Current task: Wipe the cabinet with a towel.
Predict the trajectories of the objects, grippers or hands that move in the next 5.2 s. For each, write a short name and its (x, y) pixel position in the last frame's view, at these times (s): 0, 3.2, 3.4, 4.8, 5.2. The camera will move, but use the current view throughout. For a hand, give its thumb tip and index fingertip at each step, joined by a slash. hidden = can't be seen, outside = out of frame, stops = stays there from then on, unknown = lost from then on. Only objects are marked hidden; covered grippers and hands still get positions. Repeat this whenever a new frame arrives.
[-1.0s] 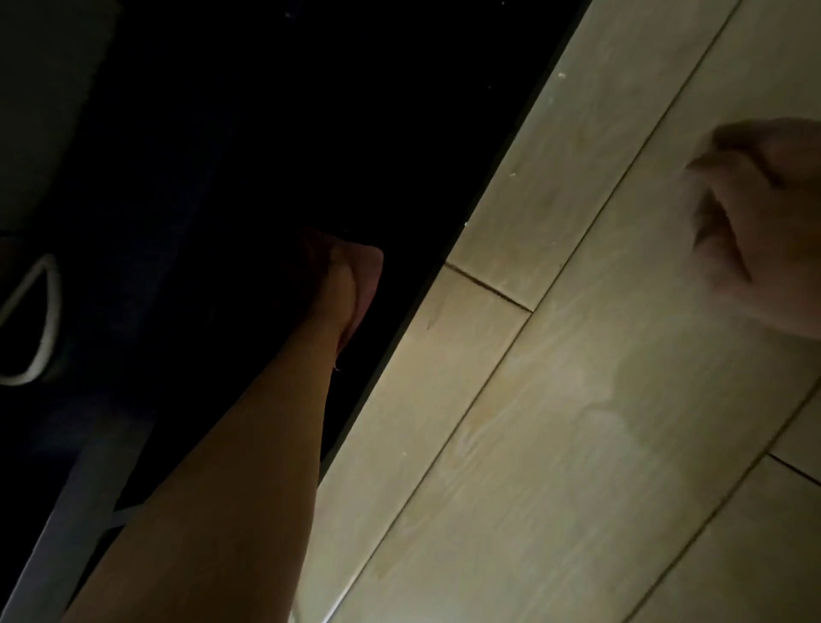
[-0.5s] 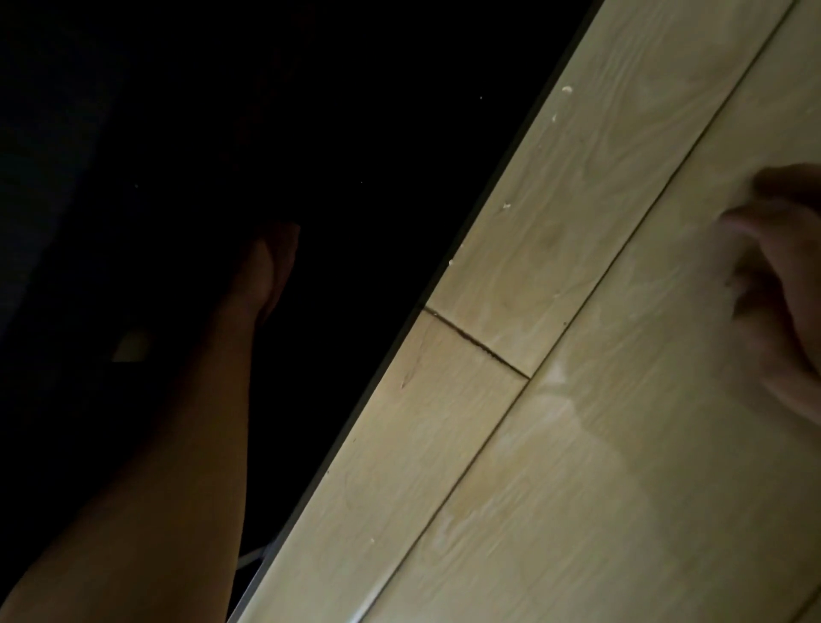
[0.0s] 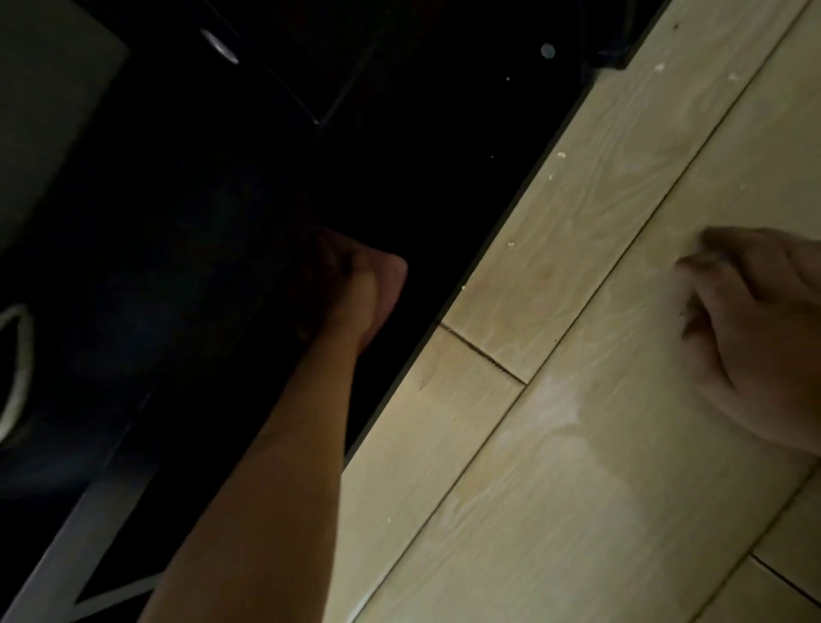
pink towel with black trim: (375, 280) hidden (453, 146) (501, 136) (561, 192)
right hand: (688, 312)/(694, 262) (651, 308)/(654, 249) (653, 308)/(652, 253) (627, 148)/(610, 166) (612, 154)/(628, 90)

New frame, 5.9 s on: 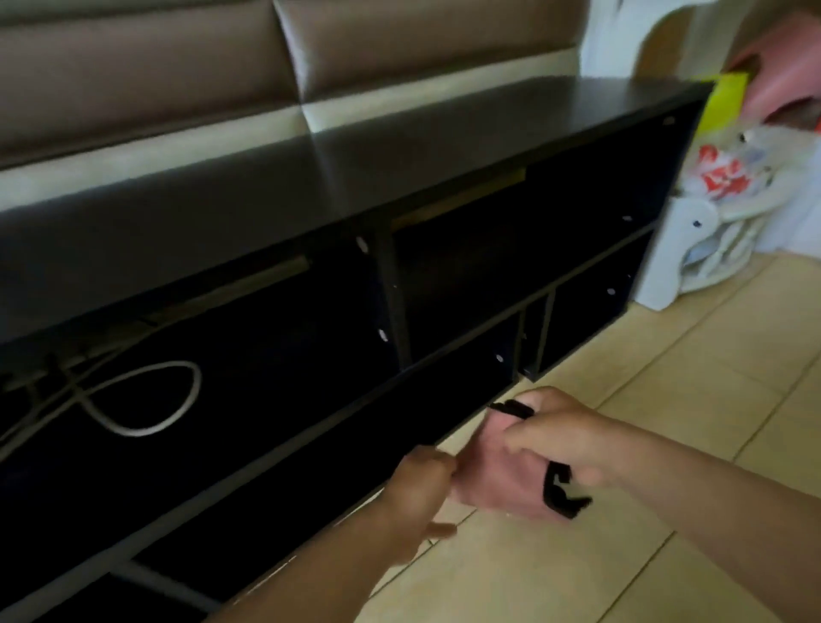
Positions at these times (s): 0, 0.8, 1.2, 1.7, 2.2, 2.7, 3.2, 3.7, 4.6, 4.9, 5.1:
pink towel with black trim: (511, 468) (397, 541) (364, 574) (416, 594) (600, 534) (588, 389) (650, 129) (493, 136) (439, 125) (423, 124) (426, 128)
left hand: (454, 465)/(459, 462) (326, 433)/(365, 419) (391, 445)/(425, 475) (391, 463)/(431, 478) (547, 506)/(555, 507) (549, 359)/(562, 370) (630, 72)/(624, 83) (496, 119)/(451, 114) (447, 111)/(414, 99) (428, 106)/(402, 99) (425, 109)/(401, 104)
right hand: (507, 446)/(498, 435) (450, 534)/(443, 527) (454, 463)/(455, 438) (434, 460)/(463, 468) (592, 389)/(625, 427) (601, 300)/(627, 325) (658, 38)/(683, 78) (497, 88)/(489, 90) (433, 99)/(420, 101) (419, 100)/(411, 101) (418, 100)/(410, 103)

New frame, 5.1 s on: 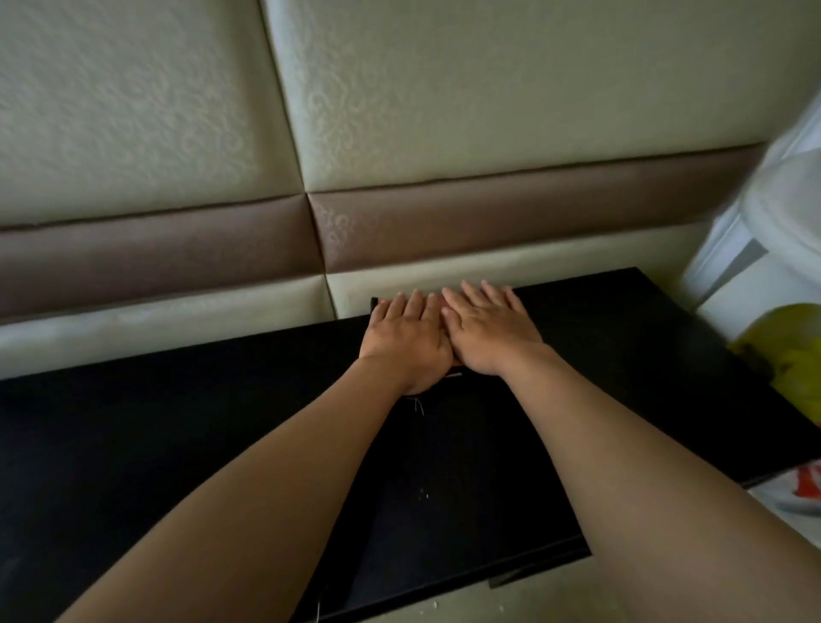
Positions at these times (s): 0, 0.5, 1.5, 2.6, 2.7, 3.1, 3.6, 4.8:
pink towel with black trim: (446, 334) (444, 399) outside outside outside outside outside (690, 597)
left hand: (447, 326)/(433, 291) (450, 402)/(427, 350) outside (398, 578)/(372, 559) (400, 591)/(377, 568) outside outside (641, 525)/(666, 505)
right hand: (445, 307)/(446, 285) (443, 372)/(440, 337) outside (414, 567)/(433, 601) (416, 577)/(436, 617) outside outside (779, 580)/(720, 535)

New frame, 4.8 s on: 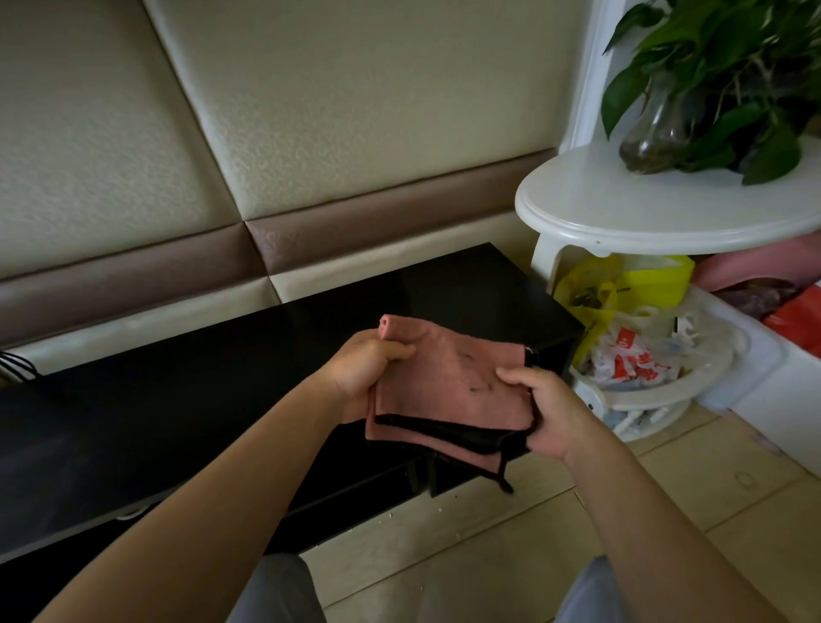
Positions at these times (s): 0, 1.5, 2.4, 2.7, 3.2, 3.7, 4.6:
pink towel with black trim: (449, 389) (436, 297) (434, 273) (434, 272) (435, 271) (471, 268) (526, 335)
left hand: (411, 352)/(429, 344) (438, 296)/(428, 272) (437, 273)/(423, 250) (438, 272)/(423, 249) (443, 278)/(424, 251) (478, 269)/(456, 246) (532, 346)/(510, 307)
right hand: (490, 372)/(479, 366) (433, 287)/(432, 268) (432, 261)/(429, 248) (431, 261)/(429, 249) (433, 260)/(430, 248) (469, 257)/(463, 244) (535, 328)/(517, 303)

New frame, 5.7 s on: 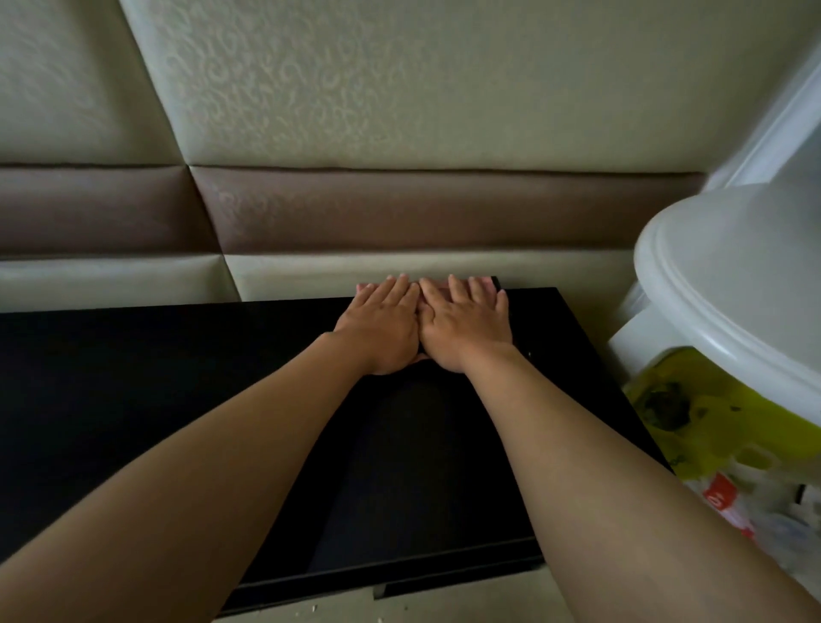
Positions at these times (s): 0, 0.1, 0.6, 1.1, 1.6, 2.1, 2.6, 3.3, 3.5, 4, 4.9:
pink towel with black trim: (421, 319) (421, 318) (410, 369) (413, 404) (466, 374) (603, 450) outside (505, 415) (498, 370) (497, 309) (489, 335)
left hand: (431, 339)/(415, 277) (430, 334)/(414, 277) (425, 397)/(400, 329) (426, 446)/(412, 361) (485, 403)/(456, 332) (631, 494)/(602, 401) outside/(682, 536) (527, 471)/(512, 400) (514, 409)/(492, 360) (505, 328)/(511, 292) (457, 332)/(447, 278)
right hand: (422, 299)/(425, 275) (422, 299)/(425, 275) (410, 357)/(412, 320) (416, 397)/(423, 354) (466, 365)/(462, 326) (618, 434)/(605, 397) (670, 528)/(687, 586) (504, 410)/(511, 381) (499, 381)/(516, 349) (501, 310)/(511, 292) (520, 330)/(522, 300)

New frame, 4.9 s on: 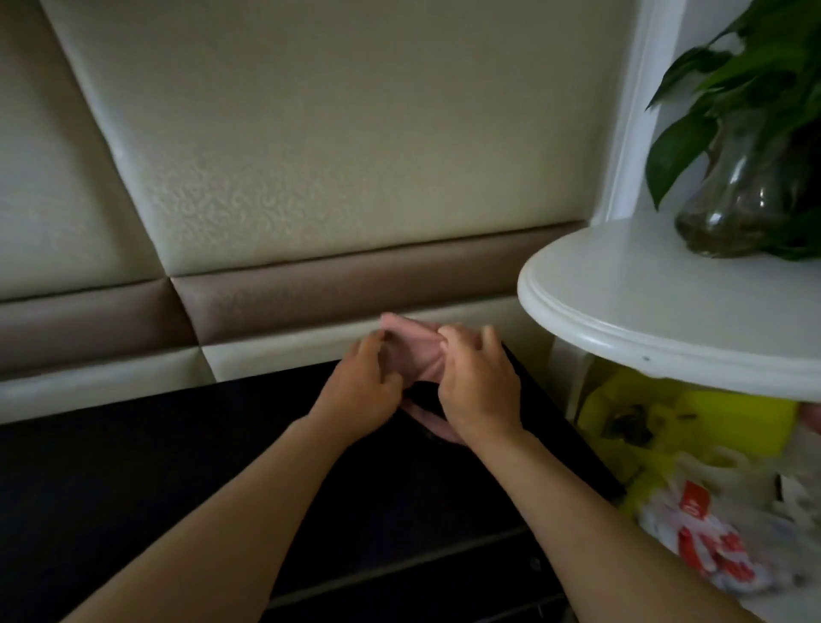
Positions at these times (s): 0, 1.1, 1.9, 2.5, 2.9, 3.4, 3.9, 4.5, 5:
pink towel with black trim: (421, 369) outside outside outside outside (232, 611) (254, 510) (258, 493) (313, 569)
left hand: (395, 372)/(383, 331) outside outside (180, 616)/(196, 559) outside/(227, 607) (221, 614)/(217, 565) (247, 509)/(239, 479) (259, 497)/(253, 468) (313, 575)/(297, 530)
right hand: (437, 356)/(440, 334) outside outside (311, 550)/(311, 544) outside/(262, 608) outside/(229, 567) (242, 519)/(249, 481) (254, 499)/(259, 470) (316, 574)/(315, 528)

